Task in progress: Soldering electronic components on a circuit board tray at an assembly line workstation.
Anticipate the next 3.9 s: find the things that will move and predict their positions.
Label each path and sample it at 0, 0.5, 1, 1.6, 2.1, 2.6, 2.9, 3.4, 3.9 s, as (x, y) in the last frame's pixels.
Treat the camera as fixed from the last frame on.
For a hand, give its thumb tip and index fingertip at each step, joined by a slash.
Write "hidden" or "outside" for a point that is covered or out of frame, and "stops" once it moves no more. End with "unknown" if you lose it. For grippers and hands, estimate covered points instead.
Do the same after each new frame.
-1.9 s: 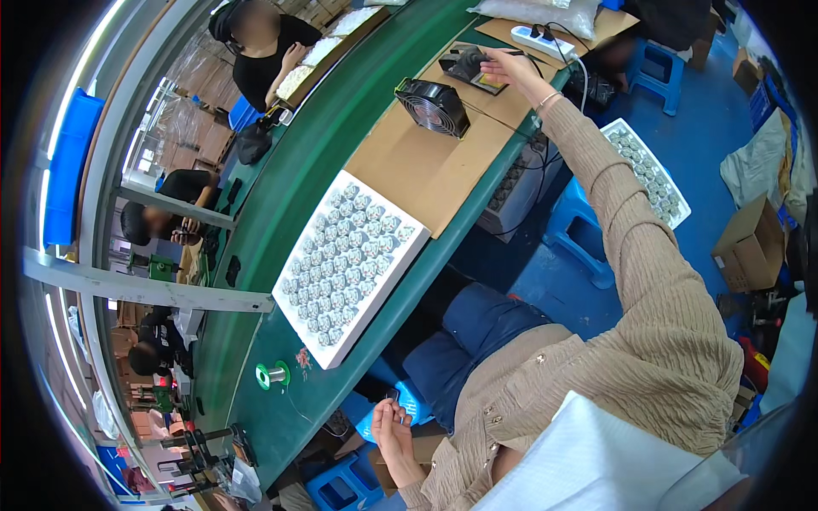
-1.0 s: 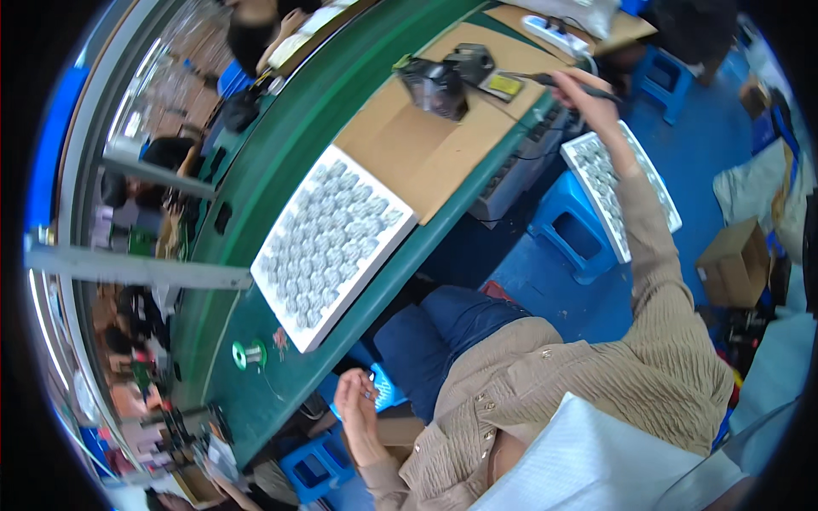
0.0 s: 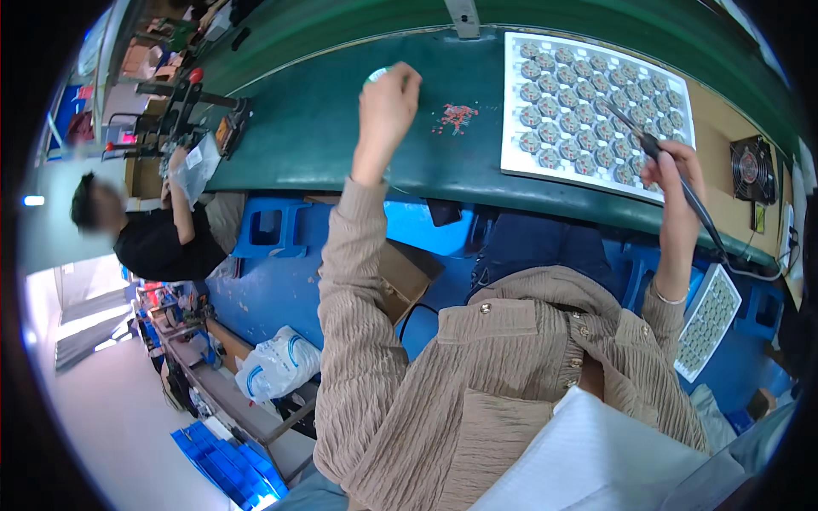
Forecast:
black soldering iron: (658, 153) (602, 119) (529, 125) (629, 119) (682, 105) (651, 110) (626, 119) stops
strand of solder wire: (392, 134) (416, 108) (444, 79) (305, 102) (283, 121) (340, 200) (419, 200) (460, 267) (486, 265)
left hand: (420, 86)/(416, 88) (367, 138)/(381, 145) (418, 57)/(434, 52) (267, 98)/(276, 85) (239, 122)/(246, 109) (311, 183)/(304, 182) (382, 124)/(377, 124) (391, 90)/(389, 93) (423, 114)/(431, 108)
right hand: (664, 155)/(656, 142) (590, 124)/(569, 112) (505, 118)/(495, 119) (613, 133)/(608, 128) (666, 103)/(664, 99) (638, 121)/(634, 116) (611, 134)/(606, 129) stops

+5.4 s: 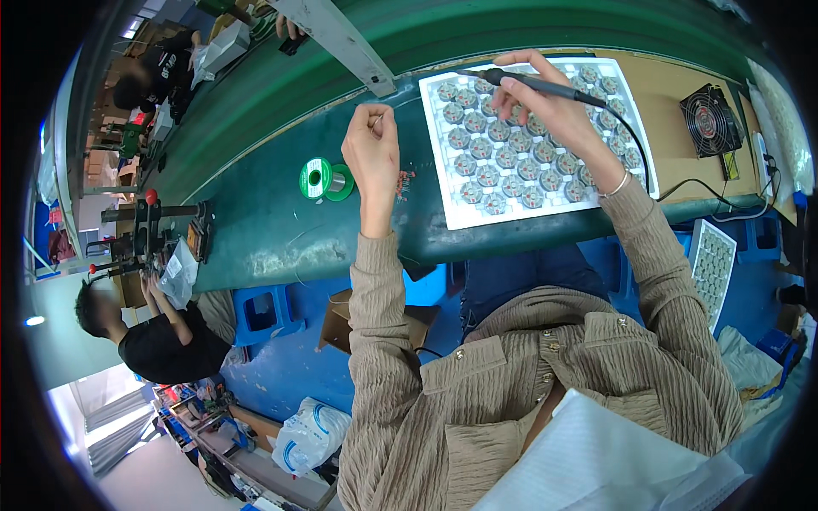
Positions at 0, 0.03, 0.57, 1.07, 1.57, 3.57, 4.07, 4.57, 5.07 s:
black soldering iron: (518, 79) (518, 78) (522, 78) (513, 90) (511, 92) (508, 95) (503, 106) stops
strand of solder wire: (396, 106) (398, 103) (403, 92) (408, 92) stops
left hand: (390, 117)/(391, 116) (391, 115)/(391, 114) (395, 105)/(393, 102) (399, 106)/(398, 102) stops
right hand: (499, 83)/(495, 88) (499, 80)/(495, 86) (514, 71)/(504, 70) (503, 84)/(493, 82) (501, 90)/(491, 84) (501, 95)/(489, 84) (493, 111)/(484, 95) (497, 102)/(489, 90) (495, 101)/(486, 91)

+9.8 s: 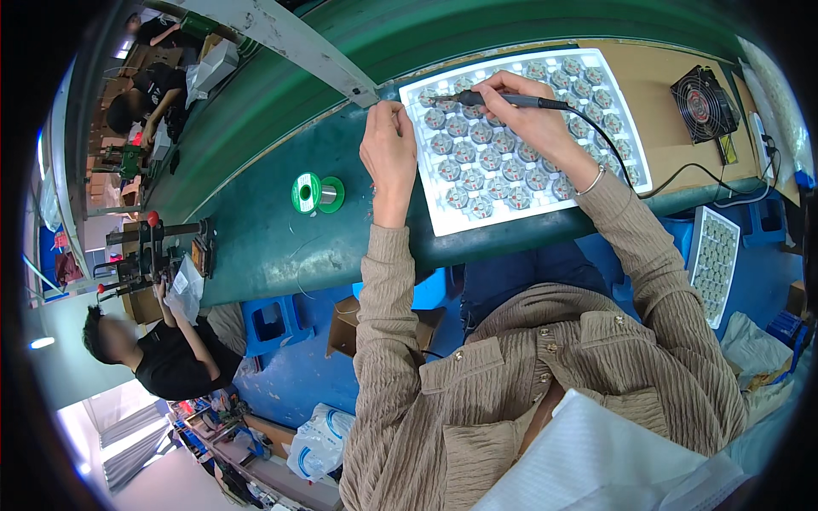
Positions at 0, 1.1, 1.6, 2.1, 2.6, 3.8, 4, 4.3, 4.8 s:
black soldering iron: (493, 100) (499, 113) (495, 115) (492, 117) (491, 117) (504, 127) stops
strand of solder wire: (408, 102) (410, 116) (412, 114) (412, 114) (416, 113) (418, 121) stops
left hand: (402, 117)/(400, 113) (405, 127)/(404, 123) (406, 127)/(404, 123) (406, 125)/(404, 122) (412, 124)/(409, 120) (412, 130)/(409, 127) stops
right hand: (481, 95)/(476, 96) (485, 111)/(483, 109) (481, 114)/(479, 111) (479, 117)/(478, 114) (479, 117)/(477, 113) (496, 126)/(492, 124) stops

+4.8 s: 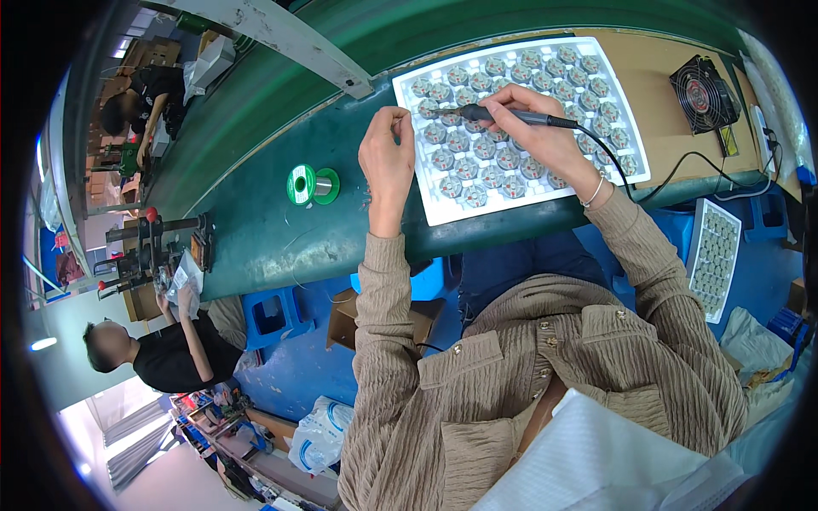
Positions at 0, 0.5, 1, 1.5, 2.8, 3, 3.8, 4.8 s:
black soldering iron: (497, 115) (498, 112) (504, 132) (498, 137) (510, 143) (509, 144) (504, 145) (508, 160)
strand of solder wire: (414, 111) (417, 110) (408, 132) (413, 129) (421, 132) (421, 137) (425, 137) (425, 149)
left hand: (406, 122)/(404, 119) (408, 124)/(406, 120) (399, 142)/(399, 139) (405, 139)/(404, 135) (410, 145)/(408, 140) (413, 148)/(412, 144) (418, 147)/(414, 143) (416, 158)/(414, 155)
right hand: (489, 113)/(484, 113) (489, 111)/(484, 109) (495, 131)/(491, 128) (487, 138)/(484, 136) (495, 140)/(493, 140) (496, 141)/(494, 142) (489, 141)/(489, 143) (501, 158)/(497, 155)

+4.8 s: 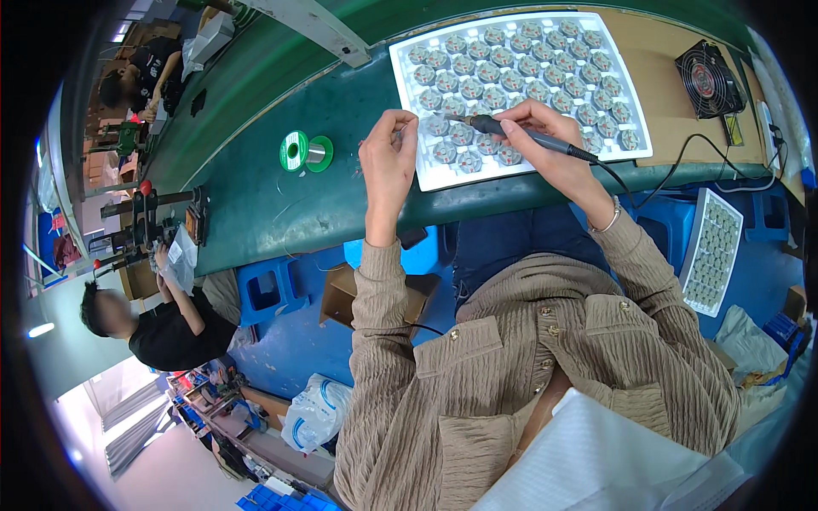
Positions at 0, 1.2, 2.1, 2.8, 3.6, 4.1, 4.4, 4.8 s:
black soldering iron: (511, 130) (503, 134) (511, 132) (507, 122) (513, 132) (510, 133) (512, 122) (473, 149)
strand of solder wire: (423, 118) (426, 116) (424, 123) (425, 122) (420, 128) (425, 128) (415, 128) (435, 136)
left hand: (414, 127)/(412, 123) (414, 127)/(414, 122) (415, 135)/(414, 131) (415, 133)/(414, 128) (410, 140)/(408, 134) (420, 139)/(417, 135) (411, 142)/(410, 137) (436, 142)/(449, 147)
right hand: (503, 128)/(499, 125) (496, 134)/(490, 129) (498, 127)/(498, 130) (498, 119)/(494, 120) (490, 133)/(493, 127) (489, 134)/(491, 129) (492, 124)/(491, 118) (464, 159)/(456, 134)

